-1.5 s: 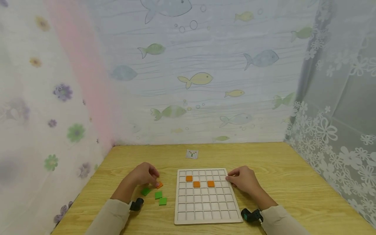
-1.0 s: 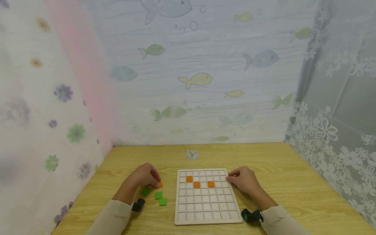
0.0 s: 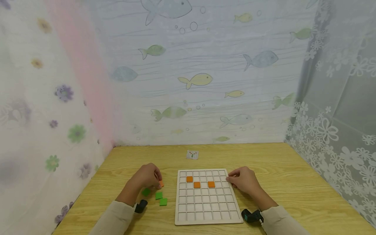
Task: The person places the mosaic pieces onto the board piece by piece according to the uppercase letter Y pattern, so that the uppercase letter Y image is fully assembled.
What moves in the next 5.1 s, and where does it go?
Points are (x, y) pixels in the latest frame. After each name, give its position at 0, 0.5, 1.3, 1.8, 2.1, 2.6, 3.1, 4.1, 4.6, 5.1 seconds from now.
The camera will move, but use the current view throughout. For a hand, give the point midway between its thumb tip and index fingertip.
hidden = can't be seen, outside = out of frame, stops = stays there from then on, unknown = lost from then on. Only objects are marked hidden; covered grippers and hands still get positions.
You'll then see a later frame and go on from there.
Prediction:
orange square tile: (162, 184) (163, 181) (171, 176) (180, 171) (186, 168) (198, 168) (205, 172) (217, 174) stops
left hand: (159, 184) (161, 181) (170, 175) (178, 170) (185, 166) (196, 167) (203, 170) (214, 174) stops

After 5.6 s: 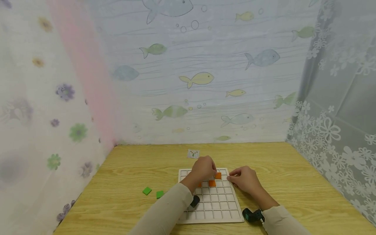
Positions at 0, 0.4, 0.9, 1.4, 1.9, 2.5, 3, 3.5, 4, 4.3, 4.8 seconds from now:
left hand: (214, 174) (214, 175) (215, 176) (214, 175) (212, 174) (196, 170) (179, 177) (167, 188) (159, 191) stops

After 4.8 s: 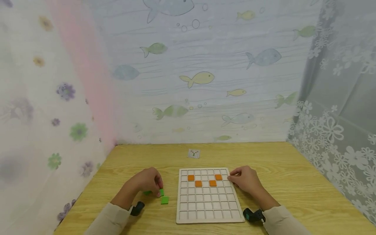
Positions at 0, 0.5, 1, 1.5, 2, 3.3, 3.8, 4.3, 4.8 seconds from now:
green square tile: (161, 193) (162, 191) (162, 188) (166, 187) (172, 186) (190, 186) (198, 185) (203, 184) (206, 187)
left hand: (158, 192) (159, 191) (161, 188) (165, 185) (171, 183) (188, 184) (195, 184) (200, 184) (203, 185)

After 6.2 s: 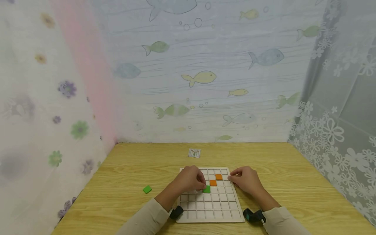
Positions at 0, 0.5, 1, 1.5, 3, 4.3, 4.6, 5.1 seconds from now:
left hand: (204, 187) (203, 188) (203, 189) (203, 190) (203, 187) (175, 187) (169, 191) (164, 197)

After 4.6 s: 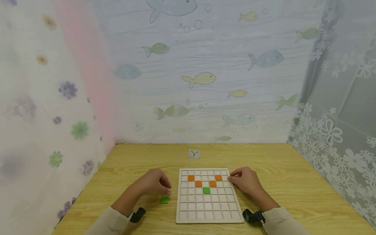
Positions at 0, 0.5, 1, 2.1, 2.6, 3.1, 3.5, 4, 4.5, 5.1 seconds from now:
green square tile: (164, 200) (165, 200) (165, 198) (165, 201) (170, 199) (175, 197) (178, 196) (187, 194) (194, 192) (200, 191)
left hand: (169, 191) (164, 197) (164, 197) (167, 198) (168, 200) (173, 195) (179, 193) (188, 191) (195, 190) (201, 189)

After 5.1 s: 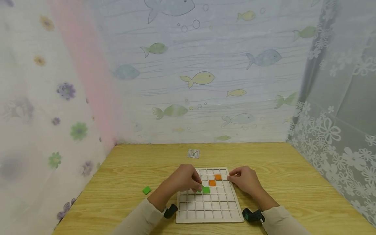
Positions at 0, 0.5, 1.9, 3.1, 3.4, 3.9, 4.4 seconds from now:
green square tile: (200, 191) (203, 191) (207, 194) stops
left hand: (200, 189) (203, 188) (204, 193) (204, 195) stops

